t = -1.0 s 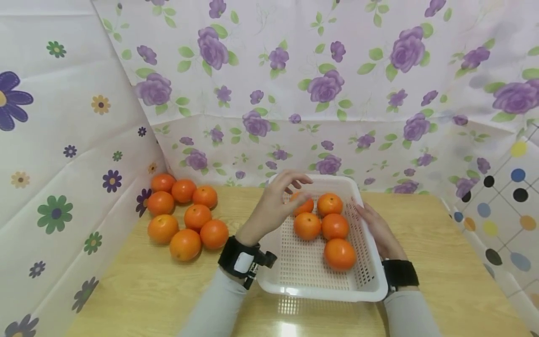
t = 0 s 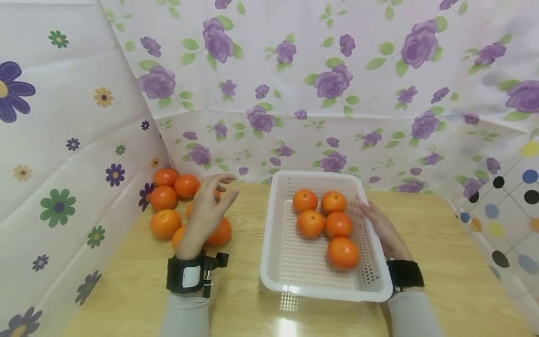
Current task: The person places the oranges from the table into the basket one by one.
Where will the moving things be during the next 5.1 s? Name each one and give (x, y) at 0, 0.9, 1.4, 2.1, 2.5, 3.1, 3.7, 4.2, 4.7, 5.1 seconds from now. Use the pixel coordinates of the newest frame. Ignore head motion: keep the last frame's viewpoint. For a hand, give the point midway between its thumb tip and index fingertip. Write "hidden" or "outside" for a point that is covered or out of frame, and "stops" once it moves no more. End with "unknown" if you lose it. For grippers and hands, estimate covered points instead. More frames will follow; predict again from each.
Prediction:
reddish orange: (218, 231) (218, 231) (224, 231) (232, 231) (233, 231) (234, 229) (240, 199) (254, 196) (272, 198) (296, 193)
left hand: (236, 184) (222, 218) unknown

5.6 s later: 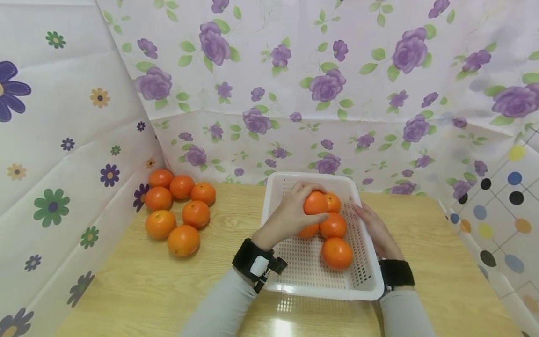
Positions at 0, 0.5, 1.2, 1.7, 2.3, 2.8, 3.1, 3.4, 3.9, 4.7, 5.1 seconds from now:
reddish orange: (314, 205) (321, 221) (315, 237) (311, 244) (308, 248) stops
left hand: (323, 203) (330, 220) (324, 237) (316, 245) (312, 246) (312, 251) (315, 254) (325, 246) (328, 209) (303, 179) (276, 175)

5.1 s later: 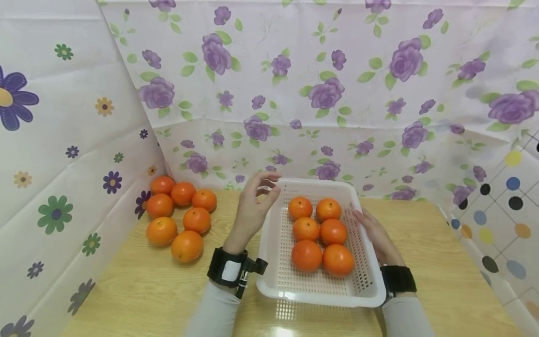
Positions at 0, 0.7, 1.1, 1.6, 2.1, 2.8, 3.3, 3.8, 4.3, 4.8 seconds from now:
bright orange: (187, 246) (187, 246) (187, 246) (187, 246) (188, 245) (188, 245) (191, 246) (202, 237) (215, 217) (219, 208)
left hand: (277, 181) (225, 184) (200, 196) (192, 214) (192, 220) (186, 205) (187, 210) (204, 217) (222, 213) (226, 202)

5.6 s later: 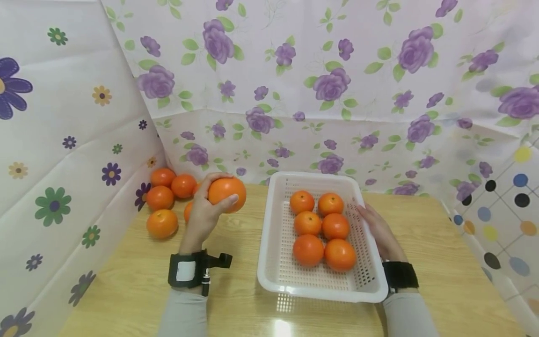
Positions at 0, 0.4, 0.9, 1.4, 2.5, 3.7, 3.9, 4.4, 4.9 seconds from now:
bright orange: (227, 195) (241, 184) (275, 167) (295, 165) (319, 190) (316, 207) (314, 209) (314, 213) (314, 214)
left hand: (232, 186) (246, 174) (282, 159) (303, 162) (327, 190) (321, 206) stops

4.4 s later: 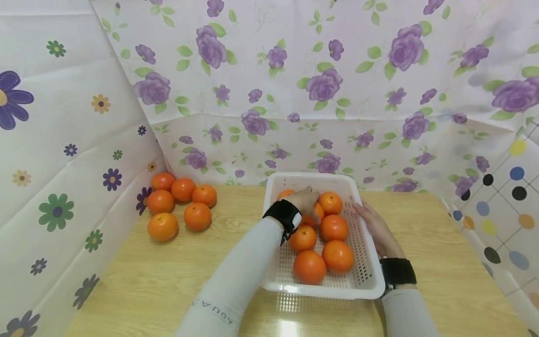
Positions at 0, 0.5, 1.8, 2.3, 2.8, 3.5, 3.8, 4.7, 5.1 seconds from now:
left hand: (316, 208) (315, 206) (313, 195) (301, 180) (285, 166) (247, 164) (236, 168) (203, 186) (204, 194)

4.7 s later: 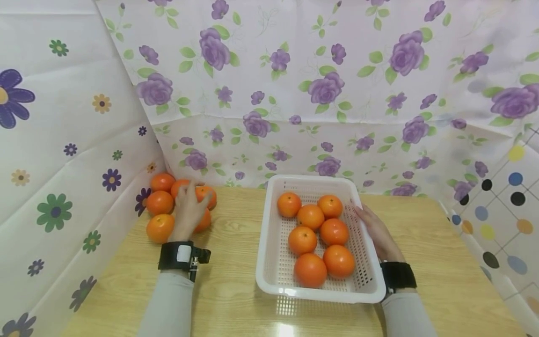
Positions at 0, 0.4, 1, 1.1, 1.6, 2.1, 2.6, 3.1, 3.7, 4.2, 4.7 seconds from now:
orange: (198, 219) (198, 219) (199, 217) (199, 217) (198, 216) (199, 217) (198, 217) (203, 208) (218, 196) (235, 185) (265, 176)
left hand: (203, 187) (205, 196) (208, 207) (209, 207) (210, 209) (210, 210) (210, 209) (214, 200) (227, 185) (243, 172) (273, 167)

